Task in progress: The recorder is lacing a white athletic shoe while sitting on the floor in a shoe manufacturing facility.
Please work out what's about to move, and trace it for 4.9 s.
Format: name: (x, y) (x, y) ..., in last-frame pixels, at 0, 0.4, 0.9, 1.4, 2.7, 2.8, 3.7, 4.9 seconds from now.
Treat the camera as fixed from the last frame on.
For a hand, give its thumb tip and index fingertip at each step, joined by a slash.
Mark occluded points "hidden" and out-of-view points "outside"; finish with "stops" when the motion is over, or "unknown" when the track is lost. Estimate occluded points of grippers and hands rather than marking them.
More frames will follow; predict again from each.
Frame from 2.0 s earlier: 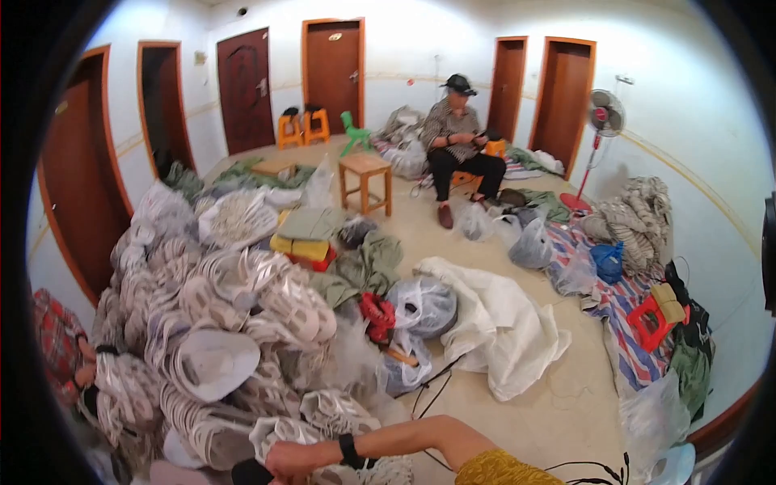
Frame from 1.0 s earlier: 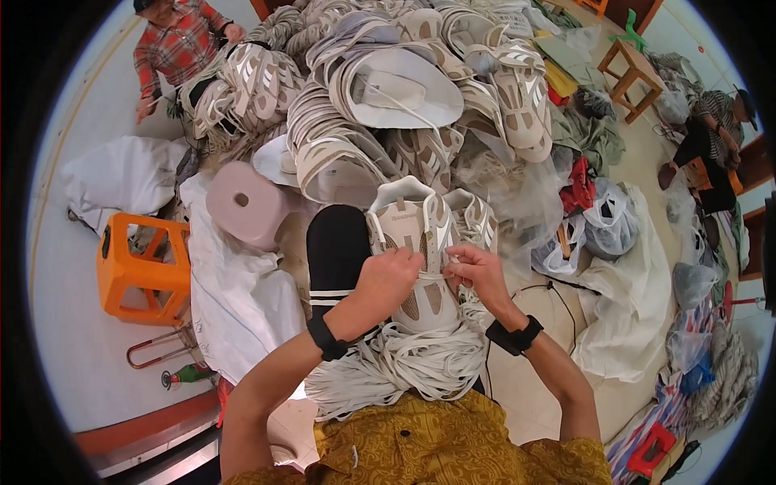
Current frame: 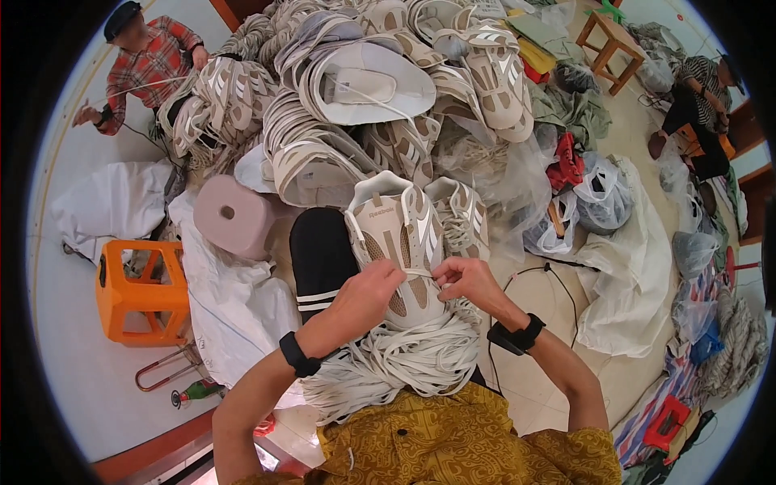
white and beige shoe upper: (399, 251) (398, 251) (398, 250) (397, 249) (401, 246) (399, 246) (399, 237) (390, 268)
flat white shoelace: (417, 273) (419, 271) (414, 272) (414, 272) hidden hidden hidden (363, 253)
left hand: (391, 289)/(397, 281) (389, 289)/(393, 281) (402, 261)/(403, 257) (402, 259)/(405, 256) (382, 269)/(396, 267) (381, 267)/(395, 268) (398, 255)/(395, 261) (341, 185)/(343, 185)
right hand: (442, 294)/(438, 279) (450, 298)/(445, 287) (431, 274)/(428, 264) (431, 275)/(430, 268) (405, 262)/(409, 253) (400, 263)/(406, 255) (400, 261)/(409, 257) (368, 249)/(347, 241)

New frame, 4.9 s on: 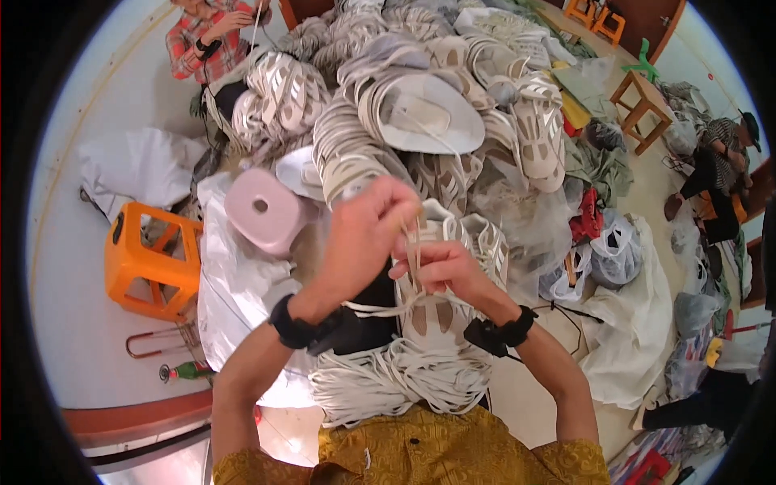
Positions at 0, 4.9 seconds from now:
white and beige shoe upper: (433, 291) (437, 268)
left hand: (411, 209)/(411, 209) (434, 345)/(444, 320)

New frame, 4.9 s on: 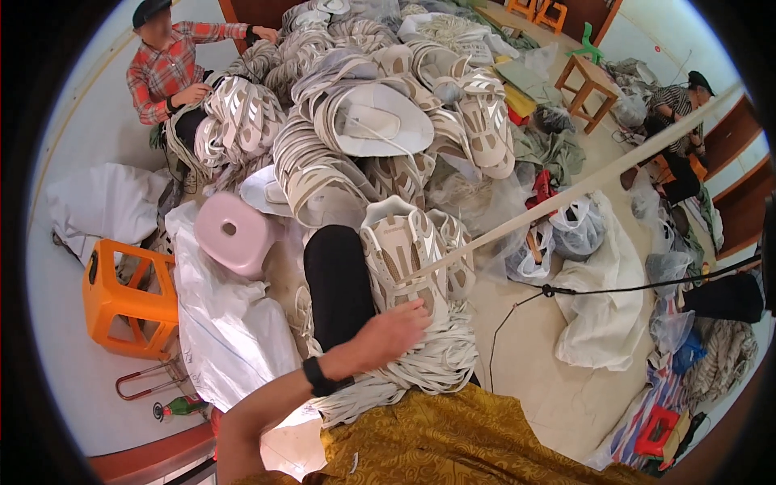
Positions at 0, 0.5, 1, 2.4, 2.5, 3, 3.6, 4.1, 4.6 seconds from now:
flat white shoelace: hidden (469, 247) (415, 279) (370, 280) (365, 280) (354, 292) (356, 286) (357, 281) (389, 288)
left hand: (415, 329)/(420, 303) (425, 226)/(429, 234) (115, 238)/(117, 243) (282, 255)/(295, 254) (313, 287)/(322, 287) (325, 295)/(337, 289) (361, 313)/(354, 289) (332, 284)/(335, 280) (372, 284)/(375, 281)

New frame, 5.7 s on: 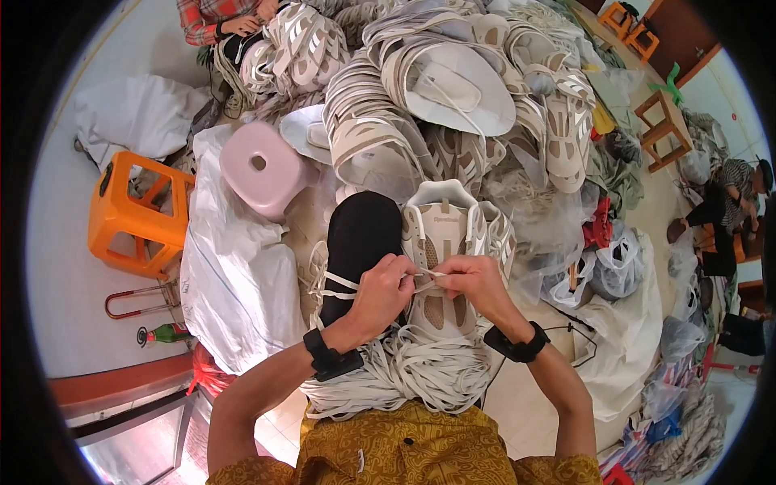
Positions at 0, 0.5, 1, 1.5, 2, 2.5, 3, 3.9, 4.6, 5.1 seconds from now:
flat white shoelace: (424, 279) (428, 279) (426, 276) (434, 265) (425, 285) (406, 288) (445, 287) (450, 289) (431, 280) (445, 266)
left hand: (409, 279)/(411, 271) (411, 281)/(413, 275) (415, 277)/(418, 270) (408, 278)/(404, 272) (415, 272)/(405, 275) (454, 234)/(443, 234) (443, 263)/(439, 264) (451, 274)/(447, 279) (410, 219)/(416, 212) (228, 184)/(232, 182)
right hand: (443, 279)/(438, 278) (439, 280)/(434, 284) (437, 282)/(432, 284) (443, 268)/(442, 271) (442, 282)/(441, 277) (429, 298)/(430, 290) (460, 281)/(465, 279) (463, 284)/(467, 282) (456, 284)/(457, 256) (616, 219)/(610, 217)

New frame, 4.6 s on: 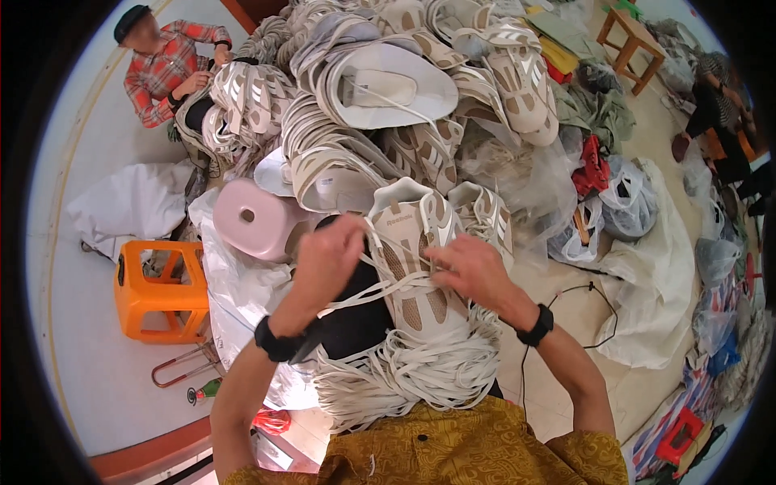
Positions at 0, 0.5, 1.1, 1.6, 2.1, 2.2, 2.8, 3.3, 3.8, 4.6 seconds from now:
flat white shoelace: (404, 284) (418, 265) (416, 269) (415, 271) (426, 271) (423, 270) (417, 270) (417, 264) (415, 264) (423, 267)
left hand: (363, 234)/(367, 226) (218, 247)/(222, 244) (373, 280)/(373, 264) (398, 292)/(397, 283) (386, 290)/(390, 275) (382, 285)/(384, 272) (378, 277)/(373, 270) (334, 278)/(332, 274) (325, 248)/(325, 244) (410, 281)/(405, 278)
right hand: (436, 280)/(426, 253) (596, 158)/(589, 157) (461, 257)/(454, 242) (441, 255)/(438, 249) (532, 198)/(526, 190) (508, 226)/(502, 216) (456, 259)/(449, 251) (471, 252)/(467, 247) (452, 270)/(445, 262) (450, 277)/(444, 268)

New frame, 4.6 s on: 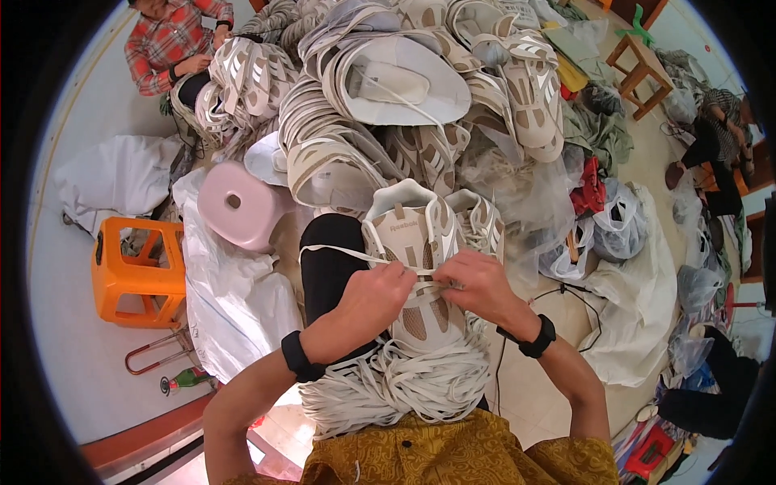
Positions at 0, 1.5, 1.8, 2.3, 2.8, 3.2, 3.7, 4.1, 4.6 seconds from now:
flat white shoelace: (422, 276) (415, 281) (416, 281) (414, 276) (411, 277) (407, 276) (408, 276) (397, 268) (399, 258)
left hand: (407, 289)/(403, 286) (394, 291)/(389, 286) (393, 289)/(387, 281) (380, 274)/(386, 262) (364, 271)/(367, 259) (337, 264)/(340, 258) (270, 259)/(273, 249) (302, 262)/(307, 254) (396, 288)/(400, 277)
right hand: (448, 288)/(444, 279) (445, 286)/(441, 280) (449, 283)/(444, 275) (448, 267)/(438, 265) (453, 287)/(446, 281) (445, 286)/(441, 281) (471, 276)/(466, 262) (437, 294)/(431, 290) (430, 282)/(427, 277)

